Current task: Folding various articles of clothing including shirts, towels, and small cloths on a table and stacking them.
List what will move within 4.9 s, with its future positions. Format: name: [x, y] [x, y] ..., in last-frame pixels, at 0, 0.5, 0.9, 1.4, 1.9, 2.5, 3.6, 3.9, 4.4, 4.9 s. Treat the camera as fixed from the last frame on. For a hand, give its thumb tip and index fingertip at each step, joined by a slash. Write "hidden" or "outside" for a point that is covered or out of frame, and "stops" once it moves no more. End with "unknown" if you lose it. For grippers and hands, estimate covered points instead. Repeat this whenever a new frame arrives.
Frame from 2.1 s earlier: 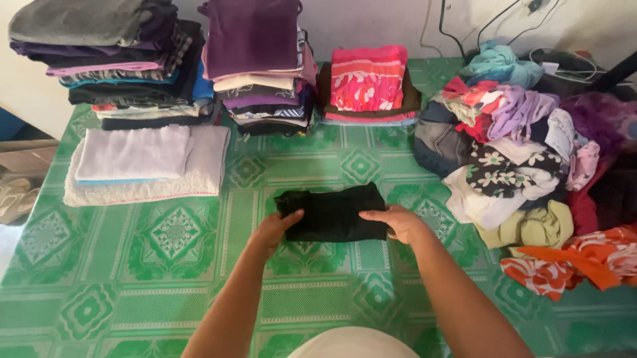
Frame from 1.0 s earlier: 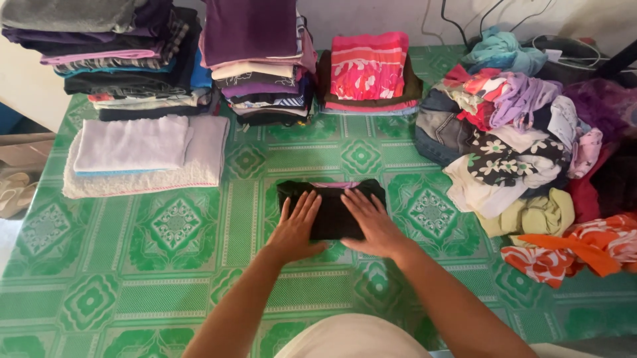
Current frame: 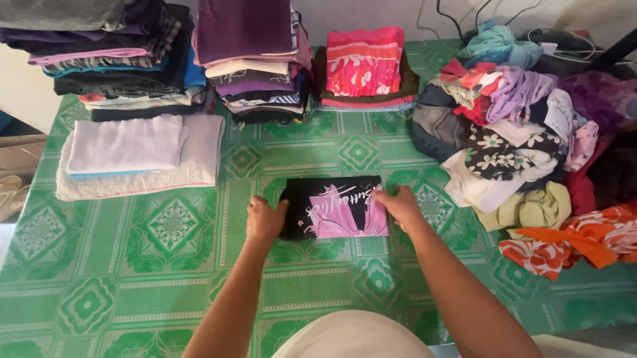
black shirt with pink butterfly print: [333, 208] [336, 203] [334, 202] [344, 185] [370, 63] [361, 63] [364, 65] [363, 56] stops
left hand: [285, 202]/[263, 199] [289, 205]/[271, 193] [304, 200]/[300, 199] [312, 183]/[312, 179] [331, 60]/[331, 56] [325, 55]/[314, 59] [361, 68]/[357, 50] [356, 65]/[356, 47] [381, 111]/[383, 92] [460, 127]/[459, 123]
right hand: [373, 193]/[392, 190] [367, 198]/[370, 196] [361, 200]/[362, 195] [373, 182]/[369, 178] [403, 61]/[399, 54] [395, 51]/[390, 55] [365, 69]/[365, 48] [368, 67]/[368, 48] [386, 106]/[387, 90] [471, 148]/[478, 131]

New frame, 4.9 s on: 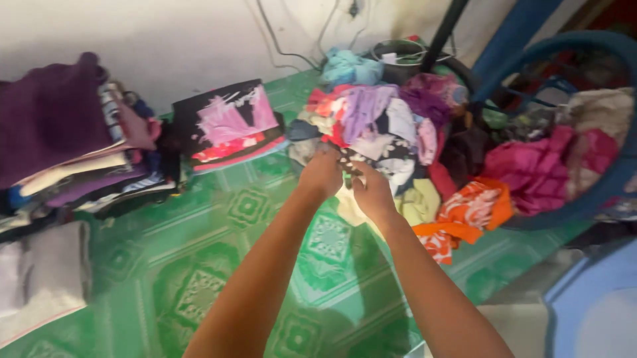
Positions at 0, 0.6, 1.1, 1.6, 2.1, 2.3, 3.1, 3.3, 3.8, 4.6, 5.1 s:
orange and white patterned garment: [466, 215] [466, 215] [460, 245] [321, 262] [239, 297] [240, 284] [245, 274] [231, 264] [222, 266] [214, 270] [245, 193]
pale yellow-green garment: [418, 203] [406, 221] [424, 216] stops
left hand: [338, 164]/[338, 158] [406, 199]/[408, 195] [394, 254]/[404, 227] [296, 262]/[304, 260] [148, 281]/[156, 295] [145, 281]/[130, 274] [97, 308]/[98, 305] [81, 307]/[84, 303] [48, 321]/[52, 299] [33, 337]/[21, 330] [88, 236]/[89, 215]
right hand: [354, 180]/[355, 162] [427, 212]/[424, 207] [426, 242]/[434, 234] [305, 279]/[319, 237] [248, 281]/[245, 258] [276, 242]/[287, 234] [293, 219]/[289, 222] [307, 194]/[312, 178] [222, 319]/[210, 307] [270, 231]/[275, 229] [301, 161]/[296, 159]

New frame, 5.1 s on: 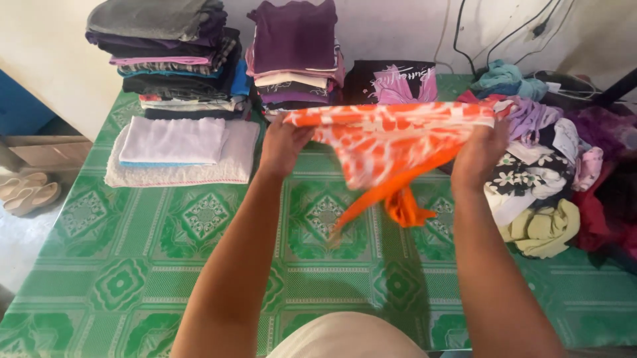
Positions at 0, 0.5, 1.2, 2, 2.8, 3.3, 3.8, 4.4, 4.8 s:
orange and white patterned garment: [388, 147] [318, 203] [317, 204] [321, 205] [360, 125] [335, 195] [331, 213] [337, 208] [341, 204]
left hand: [293, 123]/[296, 111] [241, 180]/[227, 169] [261, 232]/[247, 212] [258, 164]/[246, 150] [264, 115]/[256, 116] [258, 240]/[252, 235] [269, 233]/[267, 233] [276, 216]/[269, 215] [275, 237]/[272, 235]
right hand: [483, 123]/[475, 121] [334, 237]/[330, 220] [387, 212]/[397, 199] [335, 165]/[342, 153] [421, 106]/[421, 104] [378, 225]/[378, 225] [374, 238]/[388, 223] [357, 230]/[356, 205] [350, 233]/[358, 203]

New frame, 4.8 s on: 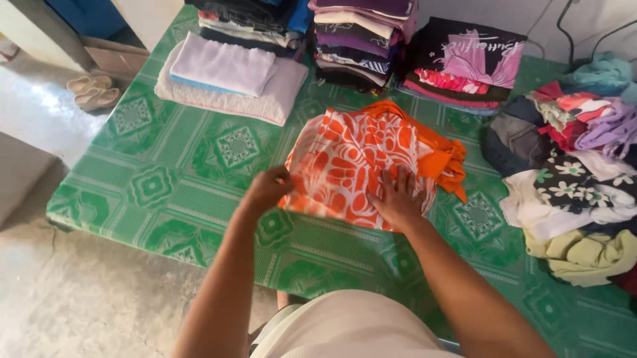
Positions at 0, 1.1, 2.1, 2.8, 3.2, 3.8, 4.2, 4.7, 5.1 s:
orange and white patterned garment: [365, 167] [351, 192] [352, 185] [348, 191] [349, 185] [350, 190] [356, 184] [359, 184] [363, 179]
left hand: [291, 184]/[289, 181] [318, 138]/[327, 128] [326, 134]/[324, 111] [305, 117]/[305, 114] [291, 141]/[301, 137] [291, 141]/[281, 133] [308, 164]/[319, 149] [304, 231]/[312, 208] [292, 196]/[299, 190]
right hand: [368, 198]/[384, 171] [344, 181]/[357, 147] [434, 154]/[445, 140] [386, 142]/[395, 128] [405, 166]/[406, 158] [379, 174]/[389, 151] [366, 185]/[373, 161] [397, 244]/[397, 223] [414, 212]/[411, 205]

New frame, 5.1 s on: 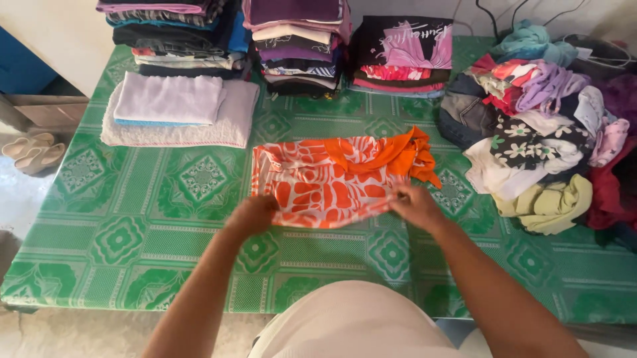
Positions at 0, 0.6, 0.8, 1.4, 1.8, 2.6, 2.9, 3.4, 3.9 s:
orange and white patterned garment: [336, 181] [341, 175] [345, 177] [334, 167] [346, 172] [345, 171] [353, 172] stops
left hand: [270, 213]/[276, 206] [286, 165]/[254, 168] [275, 167]/[262, 169] [316, 119]/[305, 115] [322, 139]/[316, 128] [335, 175]/[320, 145] [339, 178]/[322, 145] [341, 180]/[324, 147] [316, 172]/[291, 160]
right hand: [391, 203]/[387, 197] [334, 200]/[333, 175] [328, 203]/[330, 177] [383, 137]/[348, 152] [368, 164]/[369, 156] [371, 136]/[384, 122] [406, 131]/[405, 137] [343, 166]/[351, 142] [343, 165]/[356, 147]

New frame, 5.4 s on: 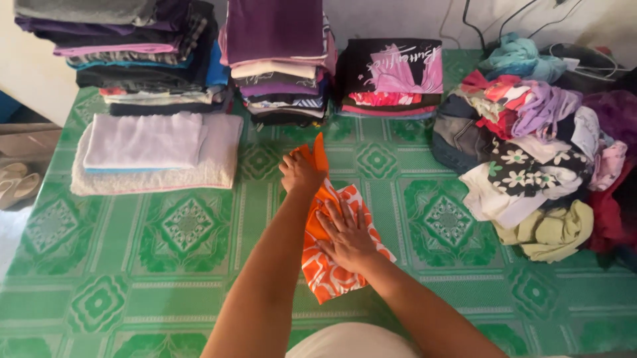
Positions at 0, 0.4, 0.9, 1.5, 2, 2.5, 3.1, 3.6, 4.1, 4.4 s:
orange and white patterned garment: [336, 229] [340, 233] [340, 230] [328, 213] [325, 213] [319, 210] stops
left hand: [326, 172]/[295, 153] [326, 190]/[328, 173] [326, 281]/[333, 261] [297, 193]/[298, 199] [288, 193]/[272, 183] [282, 205]/[272, 192] [288, 198]/[277, 199] [291, 193]/[276, 192] [316, 218]/[304, 192] [302, 212]/[284, 192]
right hand: [318, 244]/[320, 211] [360, 206]/[355, 198] [389, 244]/[365, 220] [368, 187]/[349, 193] [356, 205]/[357, 200] [350, 191]/[354, 186] [339, 191]/[346, 183] [346, 198]/[361, 190] [324, 218]/[326, 194] [334, 207]/[333, 191]

